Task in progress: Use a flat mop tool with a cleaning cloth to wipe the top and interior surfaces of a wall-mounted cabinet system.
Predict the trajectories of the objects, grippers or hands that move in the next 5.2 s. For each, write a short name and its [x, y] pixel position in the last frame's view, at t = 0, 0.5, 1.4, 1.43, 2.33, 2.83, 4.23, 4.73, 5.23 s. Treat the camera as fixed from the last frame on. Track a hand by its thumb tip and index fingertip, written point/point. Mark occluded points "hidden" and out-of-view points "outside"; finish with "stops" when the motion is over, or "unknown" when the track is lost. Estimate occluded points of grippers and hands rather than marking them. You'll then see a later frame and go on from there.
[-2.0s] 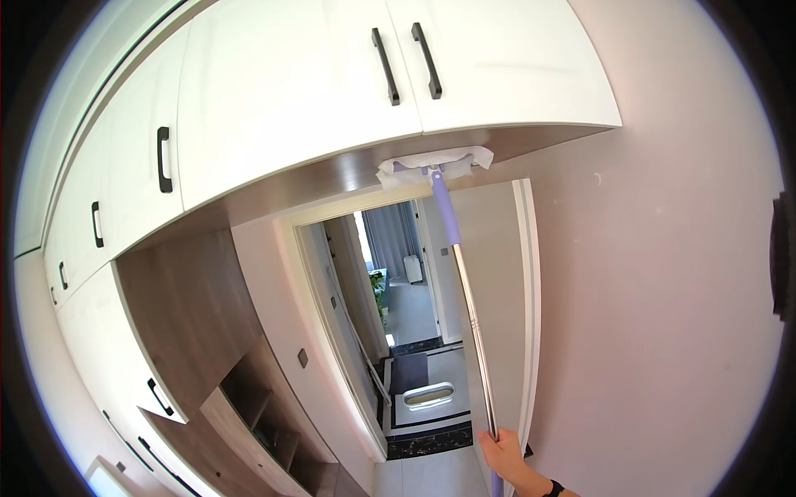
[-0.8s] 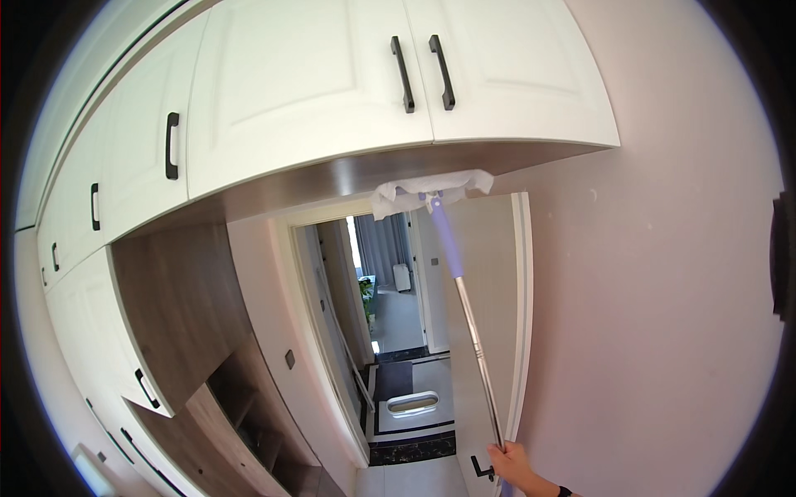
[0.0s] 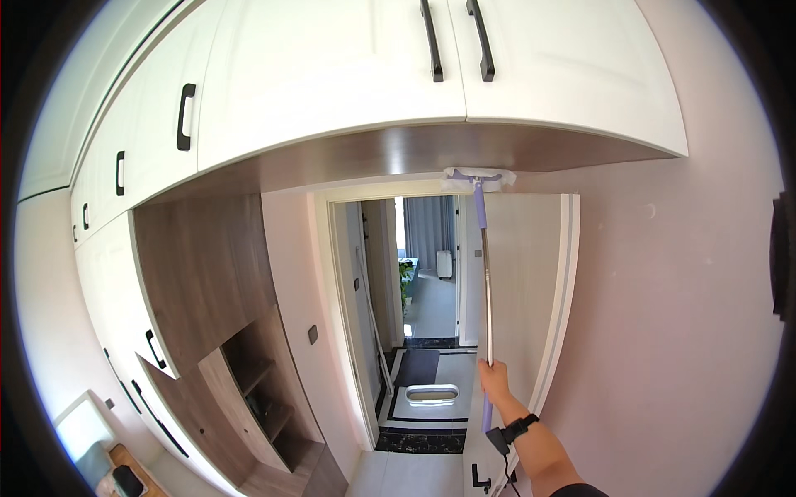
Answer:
purple flat mop with white cloth: [488, 280] [484, 265] [486, 266] [488, 266] [525, 298] [552, 310] [605, 333] [608, 310] [570, 301]
right hand: [482, 360]/[484, 373] [480, 336]/[480, 346] [480, 332]/[480, 343] [481, 334]/[482, 345] [506, 418]/[508, 432] [522, 455]/[524, 470] [570, 490]/outside [590, 430]/[588, 446] [568, 368]/[569, 378]

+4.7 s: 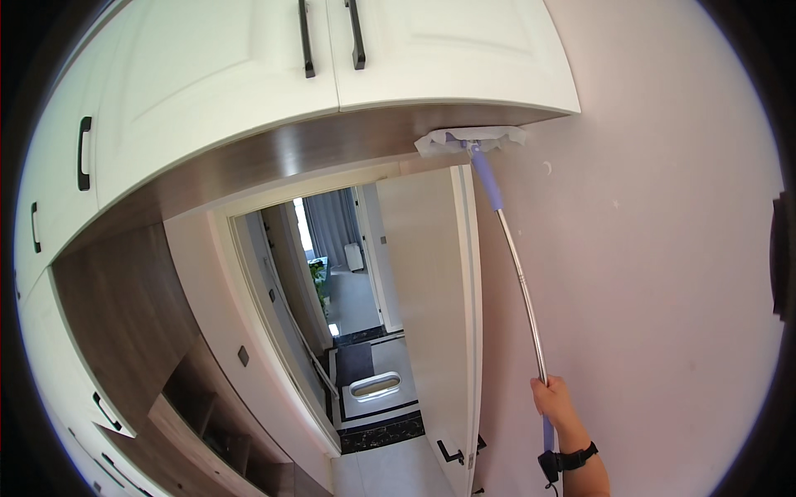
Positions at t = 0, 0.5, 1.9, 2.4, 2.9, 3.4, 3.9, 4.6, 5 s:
purple flat mop with white cloth: [520, 267] [480, 266] [468, 258] [489, 257] [518, 264] [531, 280] [548, 297] [536, 283] [567, 291]
right hand: [535, 381]/[540, 395] [494, 329]/[499, 338] [474, 306]/[476, 315] [503, 347]/[508, 359] [531, 389]/[535, 403] [541, 432]/[546, 445] [553, 446]/[558, 459] [532, 423]/[537, 437] [560, 450]/[567, 464]

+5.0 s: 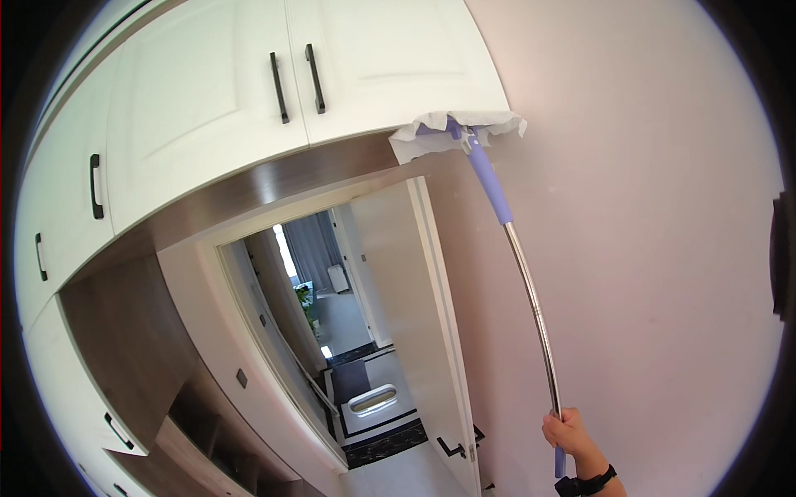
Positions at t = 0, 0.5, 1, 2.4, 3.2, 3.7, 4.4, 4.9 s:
purple flat mop with white cloth: [526, 273] [456, 357] [372, 456] [325, 478] [263, 484] [180, 402] [151, 378] [161, 406]
left hand: outside outside/[366, 488] [236, 447]/[252, 437] [273, 496]/[282, 491] [272, 495]/[246, 482] unknown
right hand: [546, 419]/[556, 432] [524, 456]/[538, 460] [503, 471]/[515, 468] [437, 466]/[451, 460] [402, 492]/[410, 488] [295, 463]/[304, 469] [241, 439]/[250, 446] [255, 460]/[262, 462]

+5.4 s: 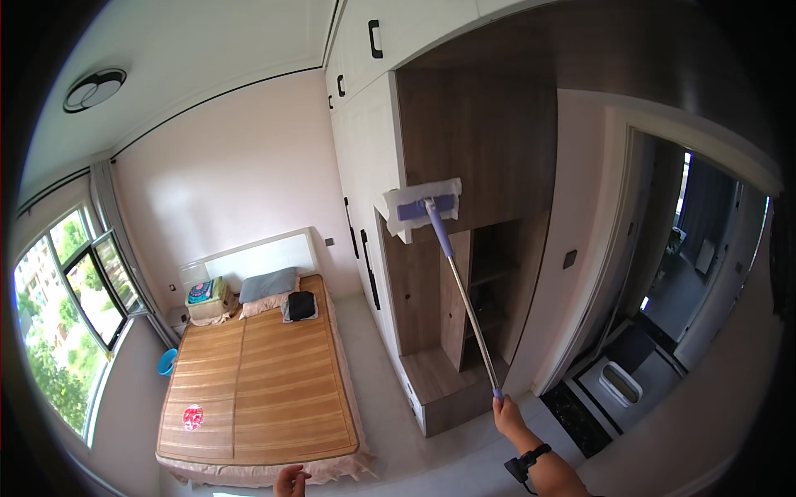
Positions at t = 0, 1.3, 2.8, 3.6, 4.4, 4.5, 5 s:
purple flat mop with white cloth: [465, 296] [515, 193] [502, 312] [545, 214] [543, 187] [541, 191] [543, 253]
left hand: [303, 476]/[302, 468] [302, 488]/[306, 482] [317, 483]/[323, 475] [312, 489]/[316, 482] stops
right hand: [495, 398]/[499, 402] [541, 299]/[542, 308] [535, 407]/[539, 413] [568, 322]/[569, 332] [571, 277]/[571, 293] [566, 284]/[565, 302] [564, 343]/[563, 355]

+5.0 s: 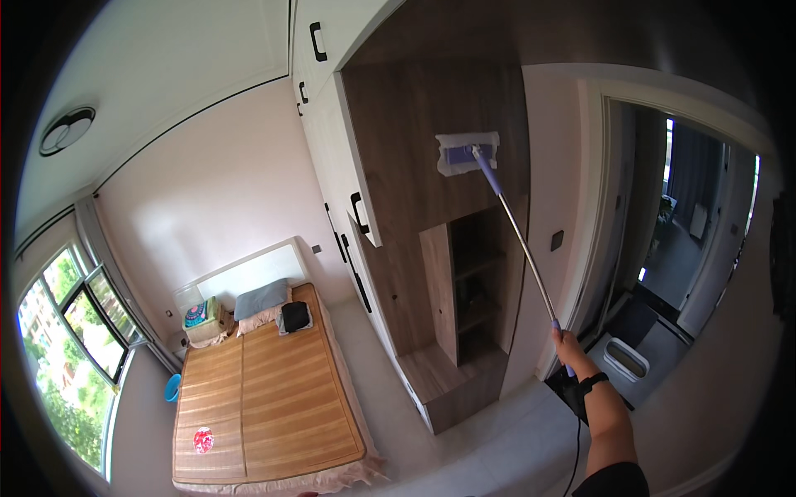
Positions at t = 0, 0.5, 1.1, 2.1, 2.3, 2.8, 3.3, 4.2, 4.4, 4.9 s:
purple flat mop with white cloth: [521, 240] [522, 288] [549, 257] [559, 157] [569, 145] [583, 135] [568, 166] [557, 267] [553, 268] [537, 275]
left hand: outside/[315, 496] outside/[324, 489] outside/[319, 490] outside/[297, 490] [292, 496]/[297, 489] [298, 491]/[301, 485] outside/[306, 492] [308, 493]/[311, 485] [311, 494]/[314, 485] outside/[315, 496]
right hand: [554, 330]/[556, 342] [560, 371]/[562, 381] [577, 350]/[577, 358] [595, 242]/[596, 257] [614, 226]/[618, 240] [636, 209]/[639, 228] [605, 242]/[607, 260] [586, 345]/[588, 359] [575, 348]/[577, 364] [548, 358]/[544, 378]

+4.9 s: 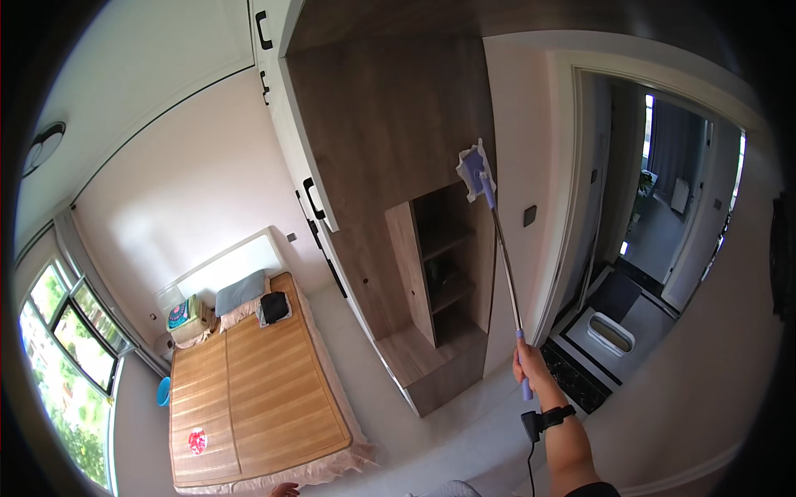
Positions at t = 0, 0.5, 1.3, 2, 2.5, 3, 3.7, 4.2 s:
purple flat mop with white cloth: [505, 252] [493, 278] [447, 318] [442, 323] [422, 312] [375, 313] [329, 263] [326, 246]
left hand: [290, 496]/[296, 487] outside/[303, 489] outside outside outside outside [195, 392]/[199, 387] [199, 330]/[204, 327]
right hand: [521, 338]/[518, 359] [502, 376]/[505, 384] [479, 407]/[483, 407] [471, 397]/[474, 399] [441, 399]/[444, 401] [365, 382]/[368, 384] [286, 300]/[294, 303] [298, 293]/[305, 293]

